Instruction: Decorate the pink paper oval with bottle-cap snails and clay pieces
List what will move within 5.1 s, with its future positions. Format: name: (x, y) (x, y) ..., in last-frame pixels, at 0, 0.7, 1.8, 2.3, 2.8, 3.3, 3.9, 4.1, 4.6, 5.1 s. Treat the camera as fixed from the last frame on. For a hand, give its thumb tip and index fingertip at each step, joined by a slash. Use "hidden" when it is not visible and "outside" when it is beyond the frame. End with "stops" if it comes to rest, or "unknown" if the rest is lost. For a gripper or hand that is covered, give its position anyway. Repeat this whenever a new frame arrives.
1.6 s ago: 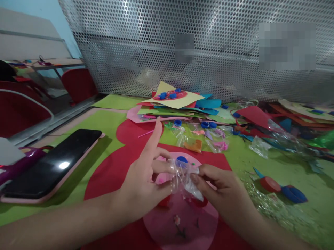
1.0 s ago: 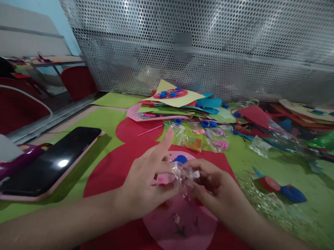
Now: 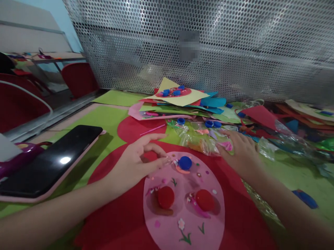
left hand: (171, 157)/(164, 137) (162, 155)/(162, 137) (157, 160)/(169, 142) (160, 157)/(166, 136) (169, 161)/(174, 140) (192, 171)/(218, 151) (153, 150)/(155, 127) (154, 153)/(159, 131) (144, 155)/(165, 132) (142, 158)/(167, 132)
right hand: (219, 144)/(220, 134) (210, 155)/(206, 144) (203, 155)/(200, 144) (208, 151)/(201, 144) (199, 163)/(193, 161) (195, 173)/(193, 178) (204, 162)/(196, 160) (202, 165)/(193, 154) (212, 170)/(192, 160) (215, 174)/(193, 158)

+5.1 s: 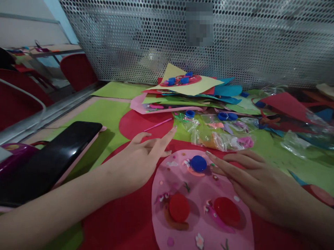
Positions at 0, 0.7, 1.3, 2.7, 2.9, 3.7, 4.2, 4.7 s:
left hand: (147, 158)/(177, 128) (149, 159)/(177, 128) (151, 160)/(177, 129) (152, 160)/(177, 131) (152, 161)/(178, 130) (152, 161)/(179, 132) (152, 161)/(179, 133) (153, 161)/(178, 137)
right hand: (237, 178)/(209, 159) (247, 175)/(212, 168) (242, 174)/(213, 160) (248, 176)/(213, 167) (251, 175)/(218, 160) (242, 176)/(211, 169) (247, 177)/(211, 172) (248, 179)/(213, 171)

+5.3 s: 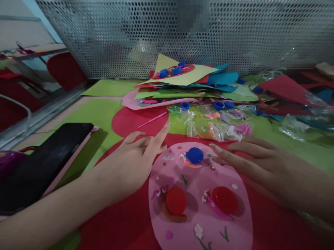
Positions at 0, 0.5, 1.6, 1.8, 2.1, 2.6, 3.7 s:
left hand: (146, 157)/(170, 124) (147, 157)/(170, 126) (145, 157)/(169, 124) (145, 156)/(169, 124) (144, 157)/(169, 124) (145, 158)/(169, 125) (153, 151)/(169, 129)
right hand: (244, 162)/(214, 148) (245, 165)/(207, 157) (240, 165)/(210, 152) (237, 163)/(208, 153) (235, 164)/(208, 150) (243, 166)/(213, 149) (232, 141)/(225, 124)

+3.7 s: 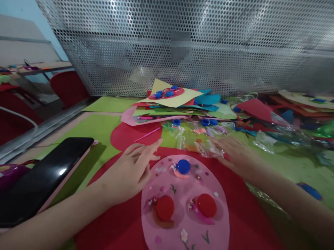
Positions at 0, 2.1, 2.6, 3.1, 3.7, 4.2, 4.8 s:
clear plastic bag of white clay: (214, 147) (210, 171) (221, 187) (210, 190) (211, 196) (221, 169) (218, 166)
left hand: (148, 163)/(162, 143) (195, 184)/(207, 172) unknown
right hand: (216, 153)/(209, 139) (219, 175)/(210, 166) (215, 183)/(209, 182) (215, 188)/(210, 190) (215, 194)/(206, 196) (229, 171)/(223, 170) (225, 161)/(212, 149)

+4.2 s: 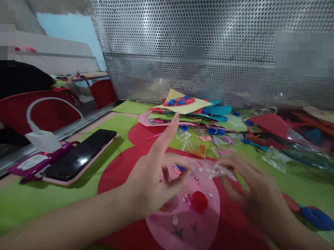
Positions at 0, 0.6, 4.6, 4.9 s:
clear plastic bag of white clay: (216, 171) (217, 171) (211, 142) (211, 142)
left hand: (188, 172)/(179, 121) (184, 172)/(197, 149) (201, 184)/(207, 192) (201, 187)/(209, 187)
right hand: (222, 172)/(215, 170) (224, 167)/(213, 154) (203, 200)/(204, 198) (205, 197)/(204, 195)

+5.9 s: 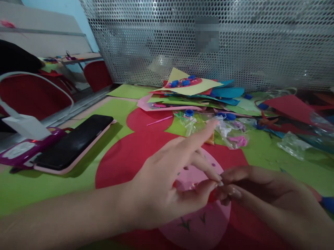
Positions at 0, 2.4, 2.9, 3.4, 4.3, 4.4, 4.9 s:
left hand: (211, 177)/(228, 179) (181, 167)/(194, 164) unknown
right hand: (218, 189)/(217, 186) (224, 161)/(214, 162) (229, 145)/(224, 140) (231, 145)/(226, 145) (214, 156)/(210, 147) (212, 156)/(209, 147) (227, 157)/(216, 146)

